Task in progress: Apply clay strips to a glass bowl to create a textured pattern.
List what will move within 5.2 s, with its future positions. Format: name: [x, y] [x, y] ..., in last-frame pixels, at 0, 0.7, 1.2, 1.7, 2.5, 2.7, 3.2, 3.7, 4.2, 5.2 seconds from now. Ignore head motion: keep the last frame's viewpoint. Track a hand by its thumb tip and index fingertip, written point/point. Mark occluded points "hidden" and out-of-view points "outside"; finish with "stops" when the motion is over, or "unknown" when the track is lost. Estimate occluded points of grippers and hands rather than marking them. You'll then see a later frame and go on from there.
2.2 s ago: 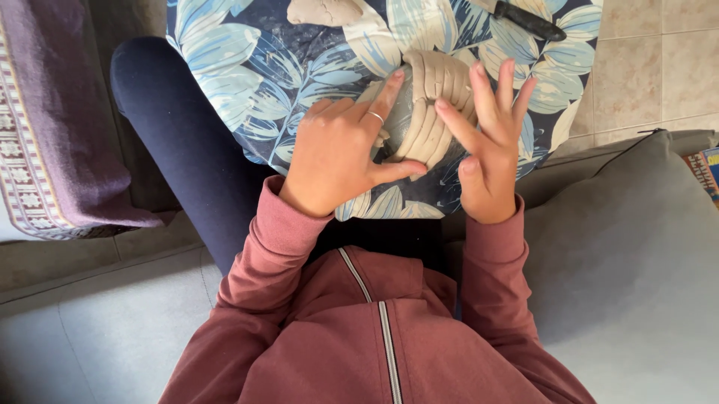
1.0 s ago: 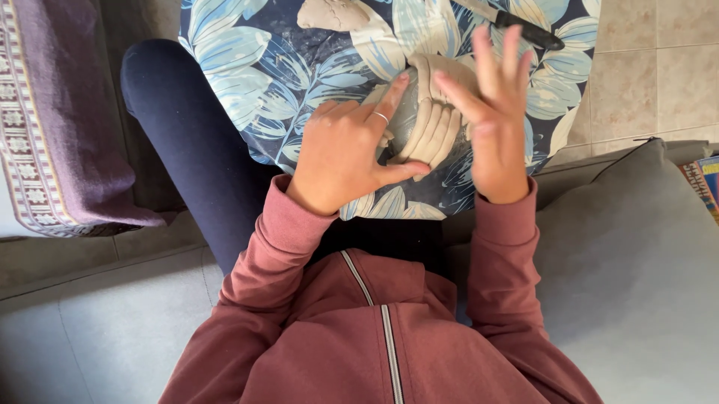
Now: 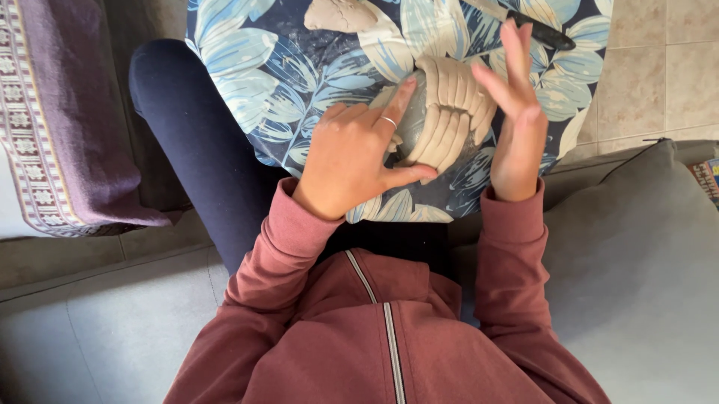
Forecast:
glass bowl covered with clay strips: [439, 114] [443, 111] [410, 95] stops
small scrap of clay: [393, 144] [397, 134] [297, 66] hidden hidden hidden hidden hidden hidden hidden
left hand: [437, 173]/[408, 76] [440, 183]/[414, 66] [350, 90]/outside [430, 162]/[478, 85] [426, 140]/[474, 80] [426, 137]/[473, 81] [424, 138]/[466, 83] [421, 137]/[471, 84] [418, 139]/[467, 83] [410, 142]/[464, 90]
right hand: [527, 113]/[459, 77] [564, 105]/[522, 51] [553, 152]/[511, 122] [427, 168]/[471, 119] [475, 134]/[513, 84] [470, 116]/[493, 58] [483, 88]/[471, 42] [504, 103]/[481, 53] [452, 138]/[479, 82] [487, 106]/[480, 54]

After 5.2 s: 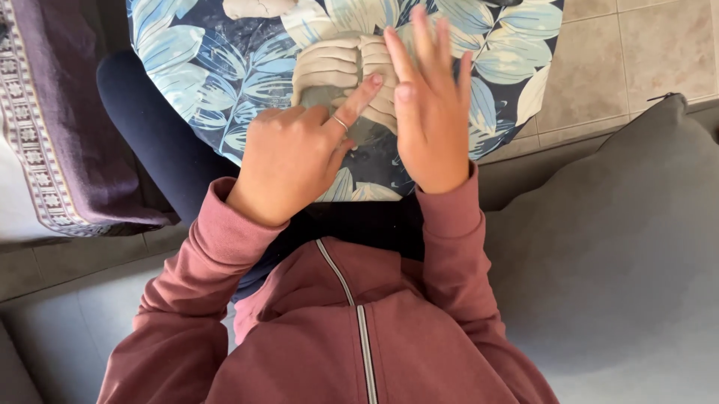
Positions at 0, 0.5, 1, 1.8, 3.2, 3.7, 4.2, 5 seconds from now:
left hand: [343, 134]/[373, 72] [339, 134]/[366, 71] [340, 130]/[368, 70] [343, 129]/[369, 71] [354, 134]/[374, 87] [365, 137]/[383, 91] [363, 136]/[379, 93] [360, 132]/[376, 86]
right hand: [405, 86]/[394, 31] [404, 95]/[395, 37] [382, 131]/[405, 72] [371, 140]/[415, 78] [376, 142]/[425, 88] [394, 155]/[437, 106] [372, 130]/[414, 67] [412, 117]/[452, 61]

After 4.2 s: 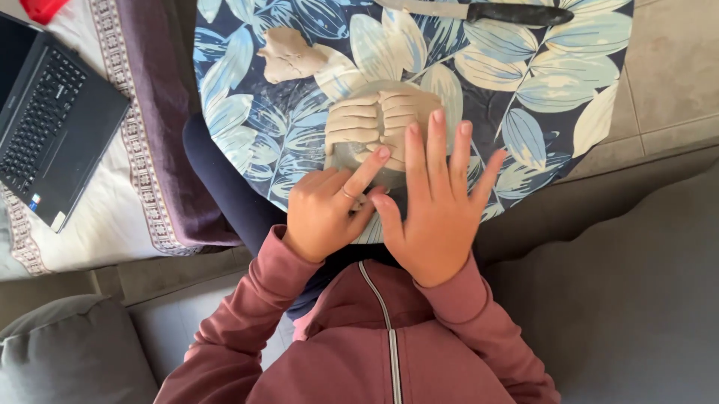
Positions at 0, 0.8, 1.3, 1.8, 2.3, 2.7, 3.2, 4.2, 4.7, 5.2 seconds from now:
left hand: [376, 185]/[381, 150] [374, 181]/[379, 143] [373, 179]/[379, 142] [375, 179]/[384, 142] [369, 178]/[377, 141] [373, 181]/[383, 145] [371, 184]/[385, 151] [368, 184]/[362, 144] [367, 184]/[361, 144] [369, 180]/[365, 137]
right hand: [372, 189]/[412, 125] [410, 176]/[453, 115] [407, 162]/[423, 105] [424, 149]/[434, 96] [440, 132]/[438, 92] [434, 123]/[422, 90] [419, 125]/[406, 96] [401, 158]/[402, 106] [418, 178]/[440, 122] [408, 184]/[435, 130]

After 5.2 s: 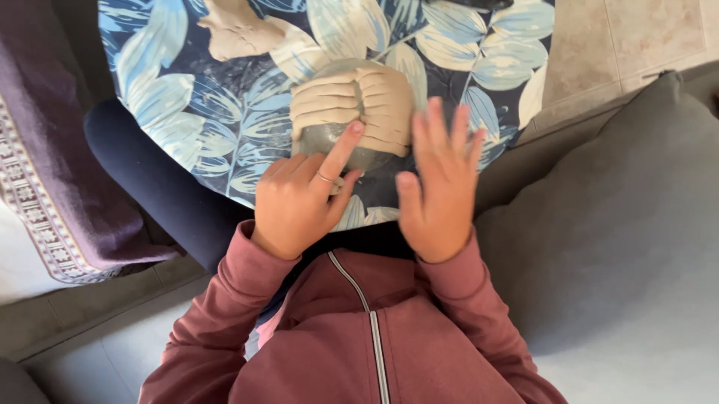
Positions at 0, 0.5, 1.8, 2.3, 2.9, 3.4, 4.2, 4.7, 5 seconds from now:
left hand: [349, 167]/[354, 121] [351, 167]/[356, 122] [356, 164]/[355, 123] [350, 165]/[353, 122] [353, 165]/[356, 124] [353, 164]/[355, 123] [407, 134]/[446, 109] [420, 141]/[432, 87] [408, 143]/[438, 85]
right hand: [400, 168]/[420, 112] [405, 156]/[418, 108] [346, 185]/[407, 120] [382, 162]/[448, 99] [344, 192]/[400, 112] [366, 179]/[413, 131] [371, 199]/[417, 147] [384, 203]/[418, 141] [397, 204]/[418, 139]

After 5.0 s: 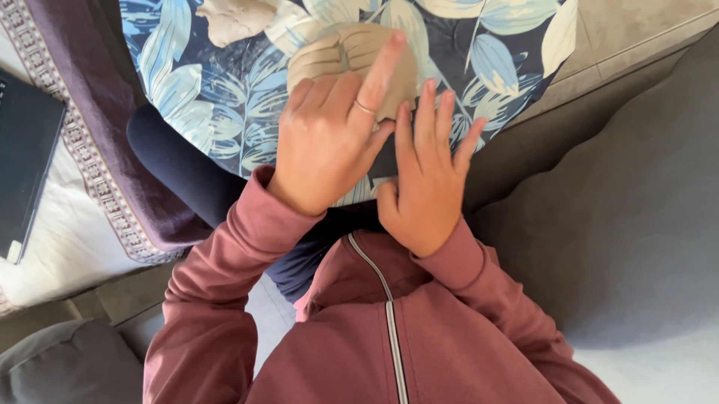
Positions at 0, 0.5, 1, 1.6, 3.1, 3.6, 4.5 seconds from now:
small scrap of clay: hidden hidden [303, 147] [293, 146] [282, 140] stops
left hand: [391, 106]/[393, 33] [374, 110]/[358, 67] [346, 114]/[305, 78] [328, 111]/[293, 84] [319, 109]/[279, 72] [316, 111]/[280, 79] [317, 112]/[281, 80]
right hand: [390, 174]/[402, 100] [376, 164]/[384, 84] [390, 163]/[395, 91] [393, 136]/[381, 67] [372, 154]/[358, 105] [373, 152]/[366, 103] [362, 107]/[340, 58]

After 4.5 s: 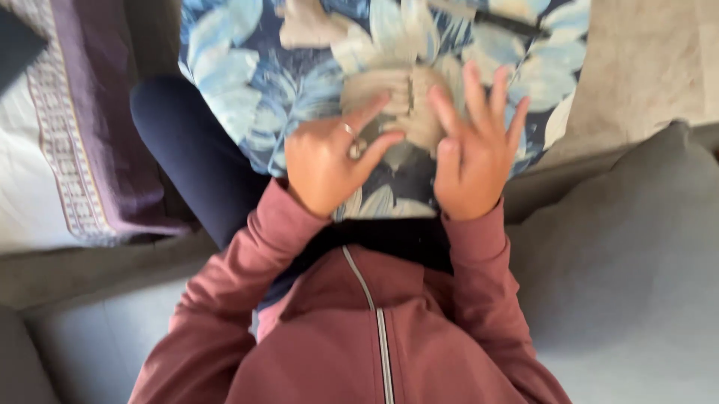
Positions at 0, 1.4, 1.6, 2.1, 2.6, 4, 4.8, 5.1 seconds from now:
small scrap of clay: [356, 149] [356, 148] [361, 150] [365, 145] [366, 149] [352, 155] [344, 153] [342, 153]
left hand: [398, 134]/[380, 98] [398, 132]/[384, 96] [402, 134]/[387, 99] [404, 133]/[394, 95] [405, 135]/[397, 94] [394, 145]/[388, 105] [385, 143]/[379, 101] [384, 144]/[376, 104]
right hand: [440, 140]/[427, 95] [484, 118]/[457, 89] [498, 102]/[457, 60] [488, 91]/[455, 72] [477, 120]/[474, 82] [419, 148]/[436, 91] [437, 134]/[440, 91] [442, 126]/[447, 78]

